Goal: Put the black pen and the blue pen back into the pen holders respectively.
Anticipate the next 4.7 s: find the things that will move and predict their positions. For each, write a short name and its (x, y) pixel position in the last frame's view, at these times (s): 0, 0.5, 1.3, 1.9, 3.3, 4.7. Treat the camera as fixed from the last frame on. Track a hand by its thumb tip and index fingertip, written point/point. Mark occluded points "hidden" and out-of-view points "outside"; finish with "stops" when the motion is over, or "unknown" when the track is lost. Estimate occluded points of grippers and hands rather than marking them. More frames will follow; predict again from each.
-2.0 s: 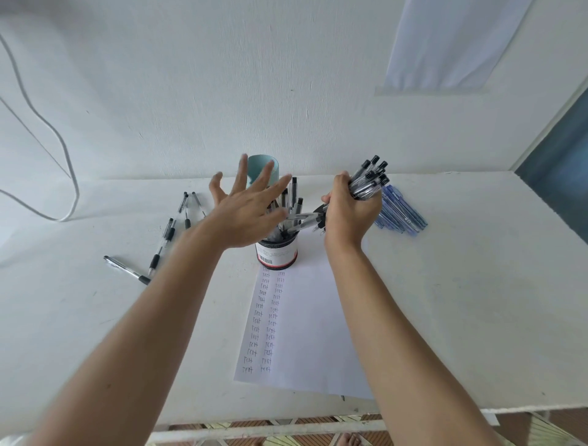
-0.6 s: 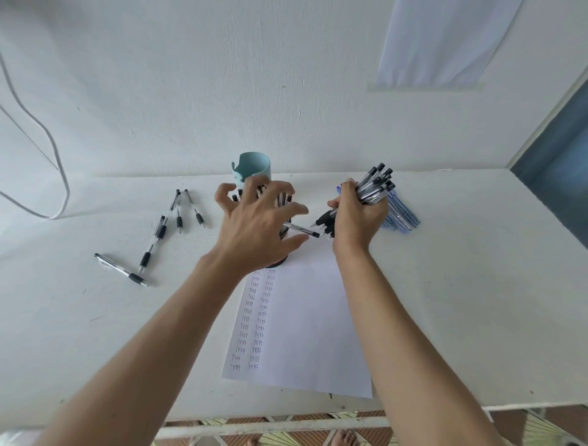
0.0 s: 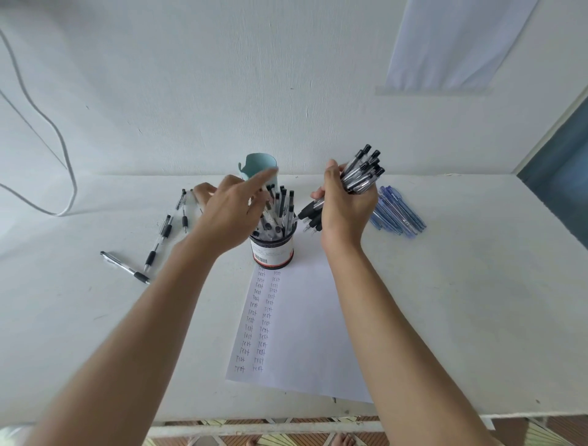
bunch of black pens: (349, 181) (320, 161) (276, 188) (269, 202) hidden hidden
left hand: (265, 187)/(272, 159) (253, 195)/(267, 194) (218, 182)/(232, 174) (223, 182)/(244, 181) (277, 186)/(279, 167) (291, 209)/(305, 193)
right hand: (332, 165)/(333, 175) (302, 144)/(298, 160) (256, 171)/(261, 147) (250, 181)/(260, 182) (264, 263)/(276, 227) (267, 262)/(277, 227)

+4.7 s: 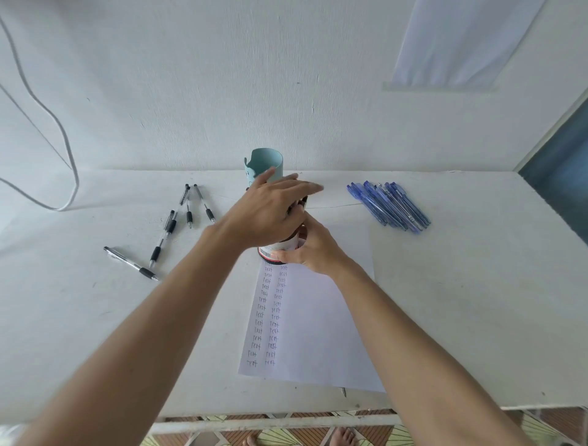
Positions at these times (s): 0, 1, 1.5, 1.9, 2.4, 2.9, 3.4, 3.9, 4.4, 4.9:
black pen: (131, 264) (131, 264) (131, 264) (143, 228) (126, 259) (135, 216) (105, 214) (124, 193) (216, 156) (252, 181)
pair of black pens: (164, 235) (164, 235) (164, 235) (164, 235) (142, 234) (146, 218) (119, 215) (137, 198) (224, 158) (257, 181)
pair of black pens: (196, 203) (196, 203) (196, 203) (188, 198) (176, 203) (187, 187) (189, 205) (207, 190) (324, 139) (297, 176)
left hand: (300, 204)/(314, 188) (221, 182)/(237, 169) (120, 253)/(111, 267) (142, 223)/(139, 231) (148, 229)/(134, 232) (135, 227)/(136, 227) (131, 202)/(117, 189) (149, 176)/(147, 190) (230, 131)/(242, 146) (269, 169)/(281, 164)
right hand: (274, 258)/(283, 222) (265, 202)/(251, 193) (194, 227)/(189, 219) (185, 216)/(206, 199) (181, 221)/(189, 212) (193, 205)/(188, 208) (172, 209)/(179, 221) (191, 176)/(197, 201) (313, 107)/(305, 159) (291, 150)/(280, 187)

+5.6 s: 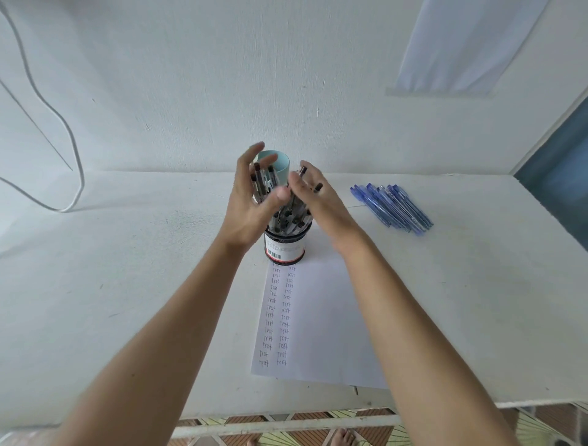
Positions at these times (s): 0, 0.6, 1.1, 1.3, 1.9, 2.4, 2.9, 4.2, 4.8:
black and white pen holder with red stripe: (285, 247) (287, 249) (287, 248) (289, 248) (288, 248) (292, 247) (287, 248) (279, 242) (227, 225)
left hand: (294, 183)/(269, 151) (309, 228)/(280, 188) (306, 215)/(253, 148) (313, 208)/(297, 160) (307, 223)/(267, 182) (319, 221)/(266, 169) (296, 194)/(307, 176) (302, 240)/(266, 215) (251, 220)/(201, 215)
right hand: (284, 172)/(297, 161) (284, 258)/(286, 219) (279, 255)/(283, 233) (282, 256)/(283, 238) (279, 255)/(289, 222) (281, 254)/(291, 223) (277, 257)/(289, 221) (316, 240)/(319, 219) (315, 242)/(318, 220)

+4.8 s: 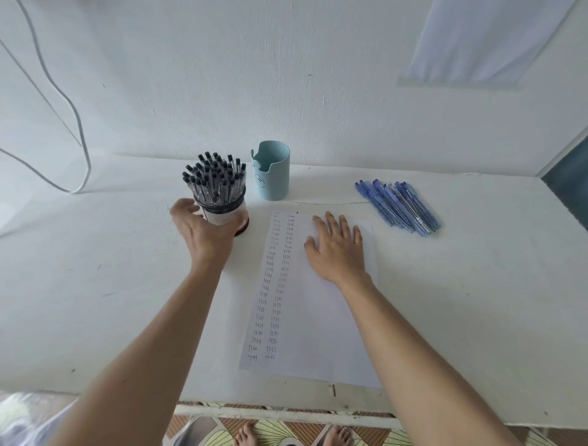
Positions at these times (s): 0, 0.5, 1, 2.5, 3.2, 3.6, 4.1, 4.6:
light blue pen holder: (272, 171) (272, 171) (296, 160) (320, 205) stops
bunch of blue pens: (386, 204) (386, 204) (386, 204) (391, 206) (396, 190) (415, 173) (397, 190) (312, 136)
bunch of blue pens: (415, 206) (415, 206) (415, 206) (417, 199) (422, 193) (471, 182) (451, 201) (400, 152)
left hand: (245, 211)/(197, 203) (301, 206)/(297, 181) (293, 177)/(294, 167) (398, 201)/(362, 186) (380, 209)/(376, 199) (413, 186)/(405, 180) (405, 186)/(399, 199) (321, 123)/(318, 141)
right hand: (311, 237)/(317, 215) (353, 236)/(355, 212) (354, 241)/(355, 218) (408, 211)/(418, 202) (431, 210)/(434, 204) (447, 183)/(454, 186) (426, 198)/(436, 214) (370, 152)/(380, 174)

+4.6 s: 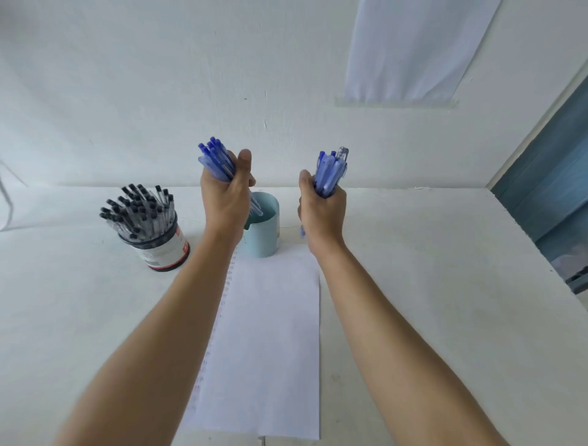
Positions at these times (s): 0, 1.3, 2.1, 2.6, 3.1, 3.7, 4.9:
black and white pen holder with red stripe: (162, 249) (162, 249) (162, 249) (162, 249) (162, 249) (161, 245) (239, 219)
light blue pen holder: (261, 226) (261, 226) (261, 226) (261, 226) (260, 245) (263, 243) (289, 218)
bunch of blue pens: (223, 168) (235, 212) (235, 212) (235, 212) (233, 216) (238, 215) (275, 191)
bunch of blue pens: (327, 177) (270, 182) (292, 168) (269, 207) (267, 213) (271, 212) (302, 192)
left hand: (244, 151)/(242, 170) (213, 185)/(239, 194) (218, 198)/(244, 198) (220, 202)/(247, 206) (181, 233)/(197, 256) (182, 239)/(144, 232) (253, 222)/(221, 200)
right hand: (301, 177)/(309, 201) (248, 174)/(248, 198) (271, 155)/(267, 170) (240, 210)/(252, 194) (230, 236)/(264, 212) (236, 244)/(263, 214) (267, 223)/(306, 194)

